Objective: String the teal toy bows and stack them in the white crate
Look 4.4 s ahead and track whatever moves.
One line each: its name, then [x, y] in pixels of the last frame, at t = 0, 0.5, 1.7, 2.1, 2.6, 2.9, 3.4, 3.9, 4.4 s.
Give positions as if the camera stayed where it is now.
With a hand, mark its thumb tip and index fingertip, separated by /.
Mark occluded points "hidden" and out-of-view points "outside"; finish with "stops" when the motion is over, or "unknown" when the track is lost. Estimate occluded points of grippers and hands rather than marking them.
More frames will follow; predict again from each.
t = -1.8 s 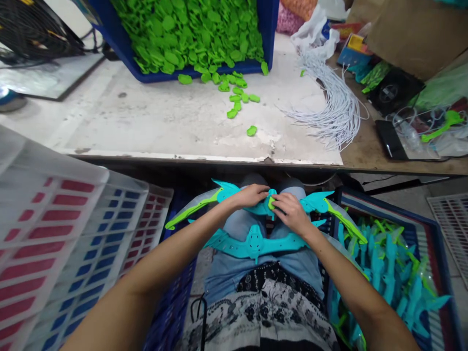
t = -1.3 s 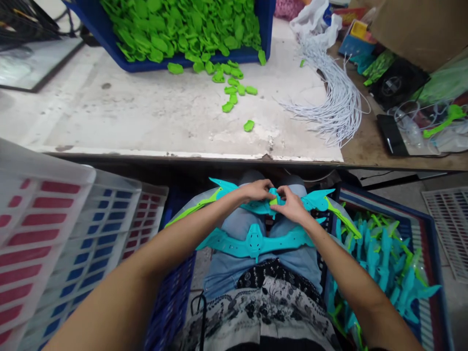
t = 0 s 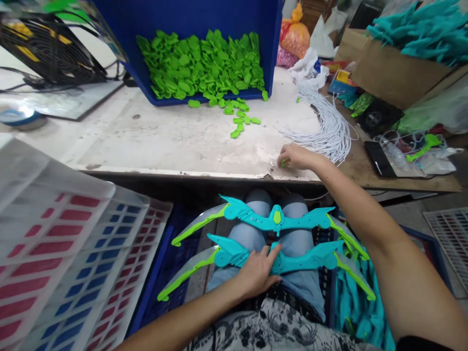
small green plastic cap: [284, 162] [281, 167] [273, 263] [277, 260] hidden hidden hidden hidden hidden
small green plastic cap: [235, 134] [235, 134] [235, 134] [235, 134] [235, 134] [235, 134] [240, 141] [270, 161] [274, 219]
left hand: [275, 277]/[281, 245] [276, 257]/[278, 249] [278, 256]/[277, 248] [269, 269]/[277, 252] [273, 274]/[275, 263] [276, 252]/[267, 255] [267, 241]/[271, 235] [272, 214]/[271, 209] [270, 211]/[273, 209]
right hand: [283, 163]/[278, 166] [281, 173]/[279, 169] [272, 267]/[272, 241] [290, 231]/[287, 218] [288, 221]/[281, 216] [268, 181]/[265, 183] [242, 142]/[237, 142] [269, 165]/[268, 160] [276, 224]/[271, 222]

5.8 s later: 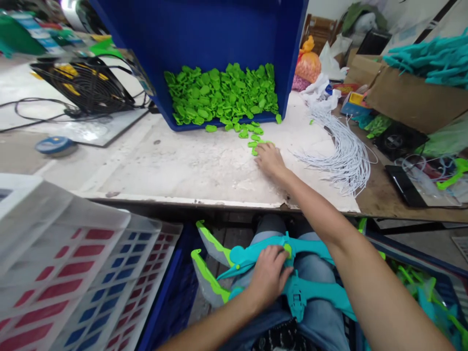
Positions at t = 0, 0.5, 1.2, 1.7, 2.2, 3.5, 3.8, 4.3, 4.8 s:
teal toy bow with green tips: [296, 294] [297, 295] [298, 296] [299, 299] [300, 305] [290, 312] stops
small green plastic cap: [254, 152] [282, 184] [299, 296] [299, 305] [299, 312] hidden hidden hidden hidden
white bow string: hidden hidden hidden hidden hidden hidden [380, 216] [385, 252] [379, 251]
white bow string: hidden hidden hidden hidden hidden hidden [375, 213] [385, 258] [366, 250]
left hand: [289, 267]/[290, 255] [283, 304]/[290, 272] [291, 289]/[296, 281] [304, 301]/[295, 289] [301, 317]/[296, 292] [283, 262]/[289, 242] [282, 258]/[287, 239] outside outside
right hand: [256, 158]/[254, 153] [284, 176]/[283, 178] [304, 305]/[297, 296] [300, 314]/[298, 298] [300, 323]/[298, 289] [356, 202]/[352, 194] [383, 232]/[378, 230] outside outside

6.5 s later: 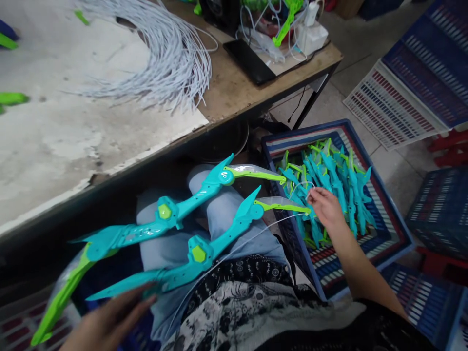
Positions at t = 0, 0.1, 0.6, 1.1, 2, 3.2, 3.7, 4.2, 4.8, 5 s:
teal toy bow with green tips: [167, 216] [167, 216] [167, 216] [166, 214] [165, 214] [170, 205] [161, 203] [160, 204] [105, 240] [59, 266]
white bow string: [304, 185] [294, 187] [280, 165] [284, 182] [282, 181] [121, 245] [87, 251] [88, 250] [65, 264] [70, 269]
right hand: [307, 191]/[307, 193] [300, 183]/[301, 183] [285, 179]/[284, 182] [287, 180]/[282, 181] [277, 178]/[277, 174] [151, 228]/[120, 226] [148, 222]/[134, 219] [147, 224]/[133, 220] [115, 234]/[110, 228] outside

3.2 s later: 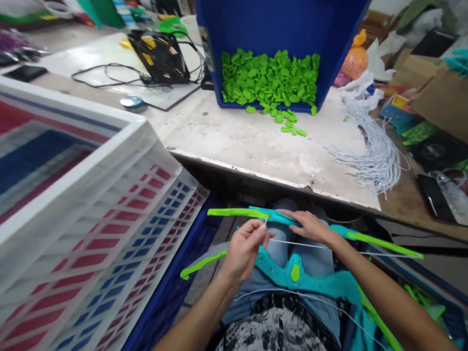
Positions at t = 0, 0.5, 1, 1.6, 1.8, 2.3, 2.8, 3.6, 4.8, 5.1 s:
teal toy bow with green tips: [303, 224] [308, 222] [310, 222] [301, 226] [300, 228] [310, 235] [309, 232] [312, 235] [321, 239] [323, 238]
white bow string: [329, 249] [304, 231] [303, 230] [301, 231] [300, 234] [297, 232] [315, 243] [319, 250] [302, 249] [261, 221]
left hand: [267, 226]/[264, 233] [241, 185]/[242, 189] [242, 179]/[242, 184] [243, 180]/[241, 179] [243, 183]/[243, 183] [245, 190]/[242, 192] [241, 177]/[241, 179] [240, 182]/[238, 184] [249, 193]/[250, 200] [238, 210]/[240, 201]
right hand: [290, 228]/[280, 210] [296, 225]/[286, 213] [294, 225]/[285, 214] [291, 220]/[284, 211] [265, 189]/[257, 182] [254, 164]/[257, 168] [241, 190]/[239, 192] [240, 183]/[231, 173] [251, 194]/[249, 197] [254, 196]/[252, 199]

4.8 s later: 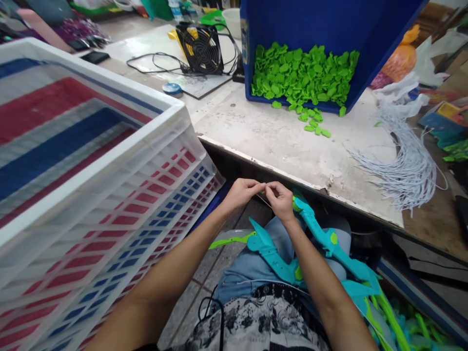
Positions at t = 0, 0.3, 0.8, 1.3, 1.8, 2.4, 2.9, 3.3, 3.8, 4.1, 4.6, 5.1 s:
teal toy bow with green tips: [331, 244] [331, 244] [327, 253] stops
teal toy bow with green tips: [296, 275] [296, 275] [287, 279] [295, 283] [298, 283] [298, 283] [287, 285] [287, 289] [287, 315] [293, 313] [291, 308] [291, 308]
white bow string: [311, 249] [269, 216] [234, 278] stops
white bow string: [292, 287] [292, 287] [261, 286] [269, 294] [252, 293] [242, 290] [249, 310] [254, 310] outside outside [230, 347] [232, 348]
left hand: [265, 185]/[265, 192] [251, 200]/[254, 192] [240, 286]/[235, 283] [245, 287]/[244, 290] [246, 293]/[248, 284] [239, 272]/[243, 267] [234, 270]/[233, 272] [241, 274]/[242, 273] [197, 277]/[201, 276] [208, 232]/[209, 234] [214, 215]/[217, 219] [214, 216]/[219, 219]
right hand: [266, 186]/[264, 190] [268, 189]/[266, 192] [236, 238]/[233, 234] [234, 244]/[233, 231] [257, 291]/[262, 291] [246, 278]/[249, 277] [237, 261]/[231, 256] [241, 259]/[242, 261] [235, 250]/[231, 231] [239, 253]/[237, 233] stops

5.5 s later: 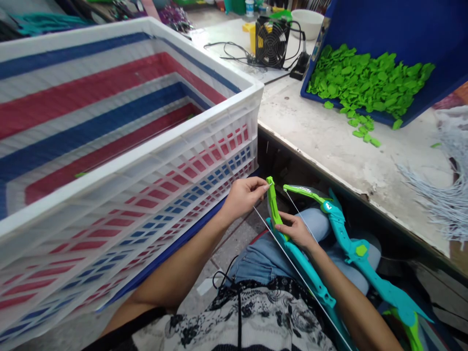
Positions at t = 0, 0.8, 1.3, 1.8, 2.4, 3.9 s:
teal toy bow with green tips: [320, 289] [320, 291] [325, 284] [321, 252] hidden [347, 280]
white bow string: [302, 280] [293, 273] [292, 263] [318, 223] [288, 168] [330, 234]
left hand: [269, 187]/[270, 191] [280, 185]/[277, 180] [281, 182]/[278, 180] [293, 175]/[294, 182] [294, 156]/[287, 160] [309, 176]/[304, 176]
right hand: [274, 227]/[271, 212] [284, 191]/[279, 185] [278, 180]/[279, 184] [336, 142]/[330, 149] [295, 174]/[289, 177] [303, 173]/[294, 175]

